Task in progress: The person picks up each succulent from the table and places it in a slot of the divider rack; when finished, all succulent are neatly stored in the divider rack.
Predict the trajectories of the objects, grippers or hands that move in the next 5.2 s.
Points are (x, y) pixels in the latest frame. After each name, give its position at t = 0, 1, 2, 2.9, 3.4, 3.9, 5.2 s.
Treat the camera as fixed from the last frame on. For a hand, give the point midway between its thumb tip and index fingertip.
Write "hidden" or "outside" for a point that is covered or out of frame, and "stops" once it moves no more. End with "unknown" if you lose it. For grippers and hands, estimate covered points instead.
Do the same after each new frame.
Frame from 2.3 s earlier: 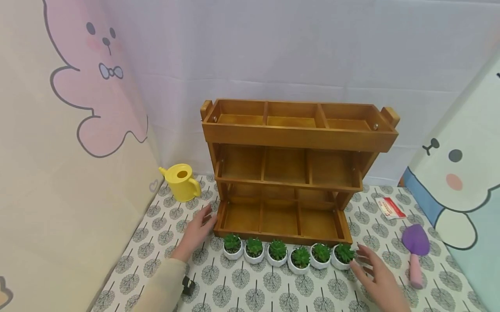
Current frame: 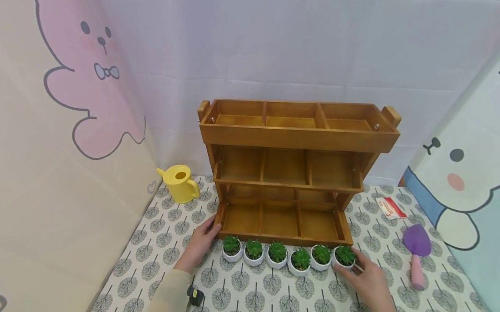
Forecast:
small succulent in white pot: (344, 258) (348, 255) (345, 243) (335, 231) (330, 225) (324, 221) (319, 221)
right hand: (341, 256) (345, 253) (344, 242) (334, 230) (328, 223) (323, 221) (317, 221)

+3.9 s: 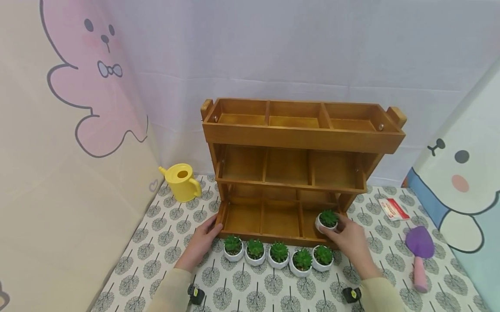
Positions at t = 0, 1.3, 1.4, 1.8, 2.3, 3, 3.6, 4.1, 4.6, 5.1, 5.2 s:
right hand: (326, 222) (319, 221) (319, 221) (320, 221) (319, 219) (325, 224) (328, 235) (325, 246) (323, 252) (319, 254) (318, 255)

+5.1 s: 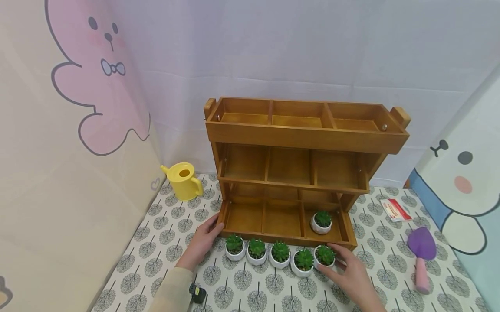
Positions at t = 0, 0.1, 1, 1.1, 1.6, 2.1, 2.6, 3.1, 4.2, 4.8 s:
small succulent in white pot: (324, 257) (324, 257) (324, 258) (324, 258) (324, 258) (325, 258) (328, 255) (326, 250) (310, 234) (302, 228)
right hand: (320, 254) (319, 255) (318, 256) (318, 255) (319, 256) (320, 256) (323, 254) (322, 249) (307, 230) (300, 226)

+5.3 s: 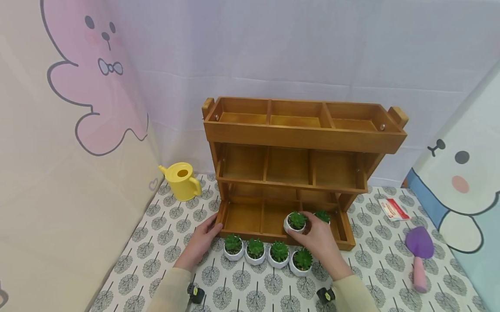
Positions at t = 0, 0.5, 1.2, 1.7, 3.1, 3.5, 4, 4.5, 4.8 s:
small succulent in white pot: (295, 224) (290, 220) (280, 222) stops
right hand: (293, 222) (288, 219) (277, 222) (277, 221) (280, 219) (283, 221) (287, 229) (292, 240) (298, 245)

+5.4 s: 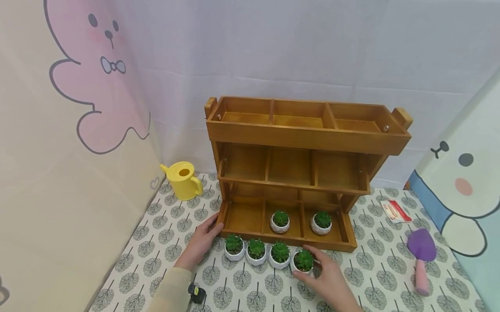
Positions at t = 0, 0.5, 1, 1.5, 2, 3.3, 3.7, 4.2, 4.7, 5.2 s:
small succulent in white pot: (302, 263) (302, 263) (302, 263) (302, 263) (303, 262) (302, 244) (296, 236) (284, 225) (271, 217) (257, 214)
right hand: (296, 258) (296, 262) (297, 262) (299, 262) (300, 261) (298, 242) (293, 234) (282, 223) (268, 216) (254, 213)

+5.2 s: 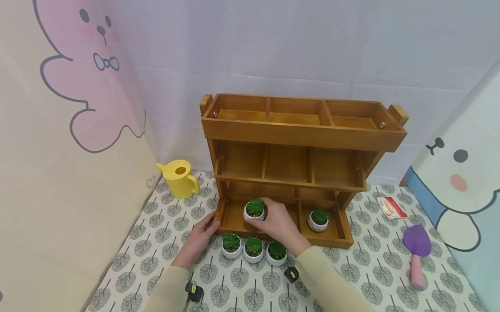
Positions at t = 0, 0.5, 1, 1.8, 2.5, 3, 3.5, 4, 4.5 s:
small succulent in white pot: (254, 211) (245, 209) (242, 209) (240, 211) stops
right hand: (251, 211) (242, 209) (239, 209) (238, 210) (238, 212) (239, 207) (242, 209) (246, 219) (253, 227)

